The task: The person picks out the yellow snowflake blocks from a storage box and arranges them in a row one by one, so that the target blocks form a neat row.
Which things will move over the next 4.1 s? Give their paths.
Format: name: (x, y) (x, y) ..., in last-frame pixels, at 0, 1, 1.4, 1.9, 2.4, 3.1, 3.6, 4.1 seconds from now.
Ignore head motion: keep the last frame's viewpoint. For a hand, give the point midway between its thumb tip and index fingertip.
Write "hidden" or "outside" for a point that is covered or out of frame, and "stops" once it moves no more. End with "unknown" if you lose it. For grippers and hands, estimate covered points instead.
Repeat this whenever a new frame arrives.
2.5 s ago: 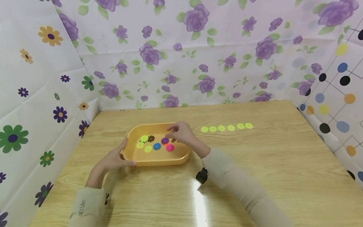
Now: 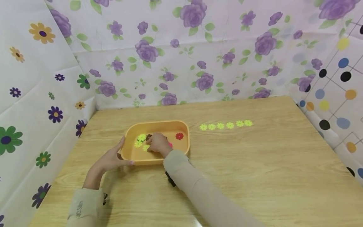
yellow snowflake block: (146, 148) (145, 144) (145, 142) (149, 141) (161, 137) (184, 127) (210, 119) (236, 113)
right hand: (145, 146) (144, 142) (142, 140) (146, 140) (158, 134) (181, 125) (206, 116) (231, 110)

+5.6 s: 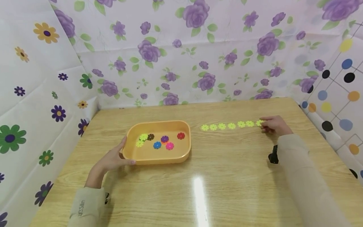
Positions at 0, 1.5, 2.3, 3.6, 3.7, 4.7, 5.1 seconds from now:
yellow snowflake block: (144, 136) (144, 136) (144, 136) (144, 136) (144, 136) (143, 144) (142, 145)
right hand: (256, 121) (225, 113) (185, 122) (149, 132) (148, 133) (142, 141) (140, 146)

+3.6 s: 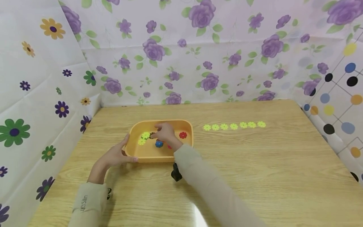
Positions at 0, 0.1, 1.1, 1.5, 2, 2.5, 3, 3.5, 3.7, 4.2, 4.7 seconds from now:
yellow snowflake block: (146, 135) (146, 135) (145, 142) (145, 143) (144, 144) (144, 141) (149, 139) (158, 135) (160, 134) (173, 130) (193, 125)
right hand: (151, 130) (150, 131) (144, 140) (142, 144) (143, 144) (143, 141) (147, 139) (156, 135) (159, 135) (171, 130) (190, 126)

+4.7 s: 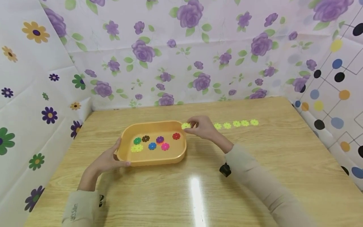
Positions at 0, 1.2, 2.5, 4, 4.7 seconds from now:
yellow snowflake block: (185, 126) (230, 122) (263, 117) hidden (263, 122)
right hand: (183, 127) (227, 122) (258, 116) (250, 113) (216, 116)

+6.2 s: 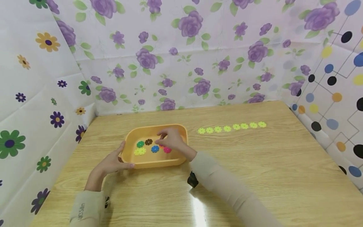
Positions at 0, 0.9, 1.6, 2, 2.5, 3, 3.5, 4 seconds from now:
yellow snowflake block: (142, 151) (142, 151) (142, 151) (142, 152) (142, 151) (143, 149) (145, 146) (152, 143)
right hand: (155, 138) (142, 147) (140, 150) (141, 153) (142, 152) (140, 150) (141, 146) (148, 142)

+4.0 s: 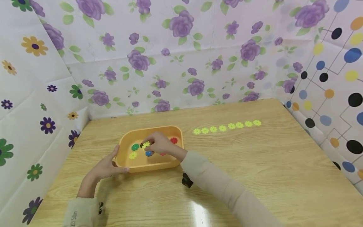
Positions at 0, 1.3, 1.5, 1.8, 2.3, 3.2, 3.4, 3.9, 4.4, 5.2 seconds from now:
yellow snowflake block: (146, 146) (173, 135) (181, 133) (192, 129) (215, 121) (247, 113) (251, 112) (261, 112) (267, 116) (266, 121)
right hand: (142, 146) (169, 134) (176, 131) (188, 126) (209, 119) (242, 110) (246, 109) (257, 109) (263, 115) (264, 121)

